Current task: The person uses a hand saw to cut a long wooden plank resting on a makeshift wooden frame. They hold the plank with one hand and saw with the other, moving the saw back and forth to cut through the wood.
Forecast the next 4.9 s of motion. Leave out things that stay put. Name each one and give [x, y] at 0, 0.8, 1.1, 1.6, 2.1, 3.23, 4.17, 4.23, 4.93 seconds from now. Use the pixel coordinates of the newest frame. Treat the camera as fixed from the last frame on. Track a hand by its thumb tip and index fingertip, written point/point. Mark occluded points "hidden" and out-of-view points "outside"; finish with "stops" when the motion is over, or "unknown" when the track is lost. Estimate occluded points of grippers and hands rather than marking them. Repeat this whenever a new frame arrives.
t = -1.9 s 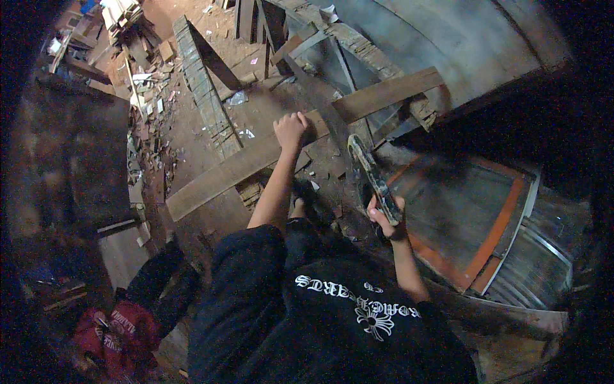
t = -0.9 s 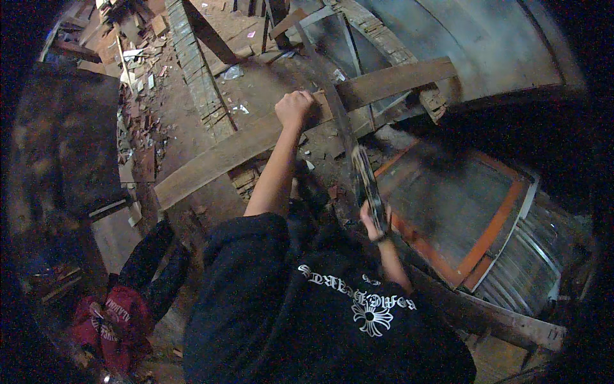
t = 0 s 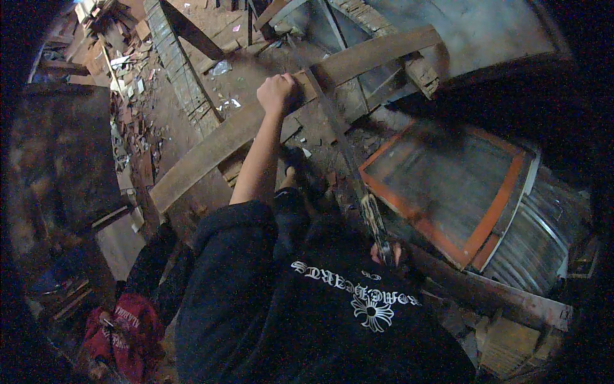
hand saw: [350, 163] [359, 160] [329, 109] [357, 155] [360, 165] [332, 88] [346, 94] [353, 104] [367, 132]
long wooden plank: [290, 92] [300, 91] [298, 91] [301, 92] [297, 92] [304, 92] [296, 91] [297, 93] [292, 95]
left hand: [285, 75]/[280, 85] [290, 75]/[284, 85] [291, 74]/[285, 85] [296, 72]/[291, 83] [295, 74]/[290, 81] [295, 78]/[289, 83] [300, 68]/[297, 79] stops
right hand: [378, 247]/[378, 237] [386, 252]/[387, 246] [348, 190]/[353, 185] [383, 239]/[385, 231] [386, 255]/[389, 246] [352, 166]/[355, 158] [369, 158]/[373, 151] [381, 184]/[384, 175] [418, 205]/[395, 208]

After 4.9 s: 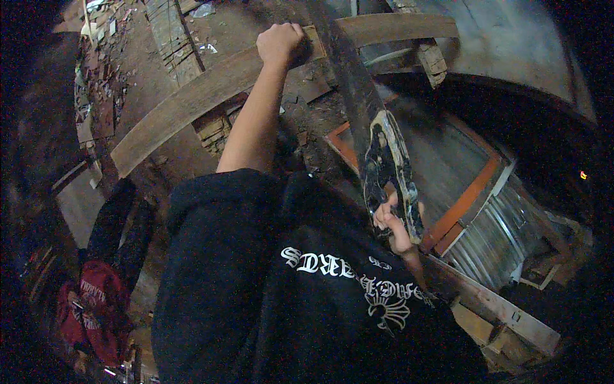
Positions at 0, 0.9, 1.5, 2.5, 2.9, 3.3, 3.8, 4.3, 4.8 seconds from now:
hand saw: [366, 110] [347, 80] [345, 73] [354, 32] [365, 105] [367, 124] [353, 89] [344, 50] [347, 33]
right hand: [407, 197]/[382, 194] [367, 163]/[365, 157] [368, 148]/[364, 148] [368, 93]/[367, 99] [385, 196]/[380, 195] [381, 213]/[376, 206] [374, 170]/[376, 169] [369, 123]/[372, 122] [361, 98]/[363, 93]

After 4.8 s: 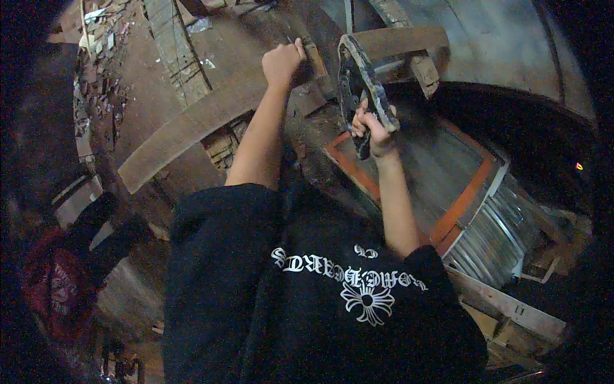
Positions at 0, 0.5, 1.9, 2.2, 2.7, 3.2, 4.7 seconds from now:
hand saw: [344, 53] [354, 53] [352, 101] [363, 124] [334, 39] [343, 66] [348, 119]
long wooden plank: [282, 73] [291, 80] [280, 83] [287, 83] [284, 82] [279, 88] [286, 80]
right hand: [359, 113]/[361, 108] [362, 124]/[368, 122] [369, 202]/[373, 204] [378, 235]/[385, 236] [357, 98]/[365, 108] [360, 150]/[362, 151] [349, 188]/[354, 185]

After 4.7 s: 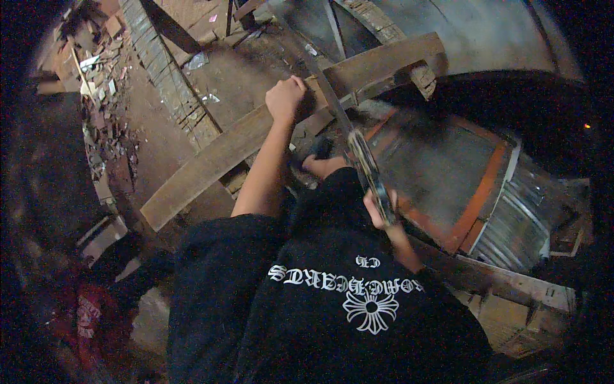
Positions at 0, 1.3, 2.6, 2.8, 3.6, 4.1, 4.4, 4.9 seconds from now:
hand saw: [350, 134] [329, 113] [321, 112] [338, 147] [350, 157] [339, 128] [348, 151] [315, 99]
long wooden plank: [286, 108] [297, 89] [300, 84] [297, 83] [297, 86] [293, 85] [299, 88] [299, 81]
left hand: [289, 76]/[284, 88] [280, 77]/[268, 87] [282, 69]/[270, 79] [281, 72]/[267, 83] [281, 69]/[269, 77] [276, 70]/[264, 78] [281, 64]/[269, 79] [252, 61]/[260, 68]
right hand: [363, 199]/[367, 195] [360, 182]/[359, 179] [363, 183]/[362, 177] [384, 211]/[383, 205] [392, 221]/[392, 213] [371, 195]/[371, 186] [379, 210]/[380, 205] [351, 166]/[351, 160]

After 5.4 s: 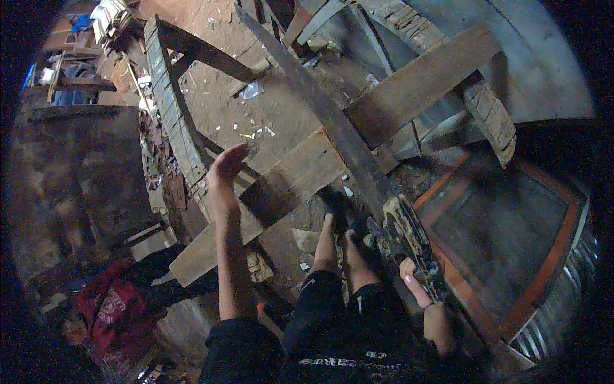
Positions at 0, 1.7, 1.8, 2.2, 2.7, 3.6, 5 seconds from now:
hand saw: [363, 168] [357, 146] [367, 183] [362, 174] [391, 201] [380, 253] [372, 183]
long wooden plank: [324, 154] [312, 151] [310, 152] [313, 153] [311, 159] [317, 180] [323, 184]
left hand: [224, 155]/[244, 146] [300, 133]/[295, 142] [301, 133]/[295, 142] [303, 129]/[301, 141] [300, 130]/[300, 142] [319, 149]/[315, 159] [321, 149]/[315, 159]
right hand: [402, 276]/[408, 275] [393, 241]/[390, 234] [402, 264]/[403, 260] [385, 259]/[389, 245] [436, 274]/[426, 266] [392, 324]/[393, 321] [379, 280]/[381, 270]

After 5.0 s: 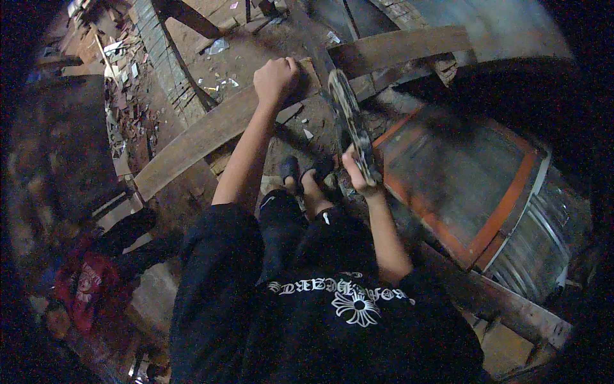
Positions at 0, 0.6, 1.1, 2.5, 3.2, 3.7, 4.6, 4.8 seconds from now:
hand saw: [331, 82] [343, 132] [345, 132] [338, 108] [400, 152] [464, 254] [444, 249] [434, 247]
long wooden plank: [291, 84] [289, 85] [291, 85] [282, 76] [294, 85] [303, 83] [296, 83] [294, 85]
left hand: [290, 59]/[283, 71] [288, 60]/[283, 72] [289, 59]/[283, 71] [278, 51]/[274, 62] [291, 60]/[286, 69] [308, 84]/[294, 76] [297, 81]/[289, 76] [293, 81]/[287, 74]
right hand: [344, 168]/[345, 159] [358, 202]/[355, 195] [358, 203]/[354, 200] [349, 181]/[352, 182] [419, 273]/[421, 265] [451, 348]/[463, 338] [458, 318]/[474, 300] [453, 316]/[470, 298]

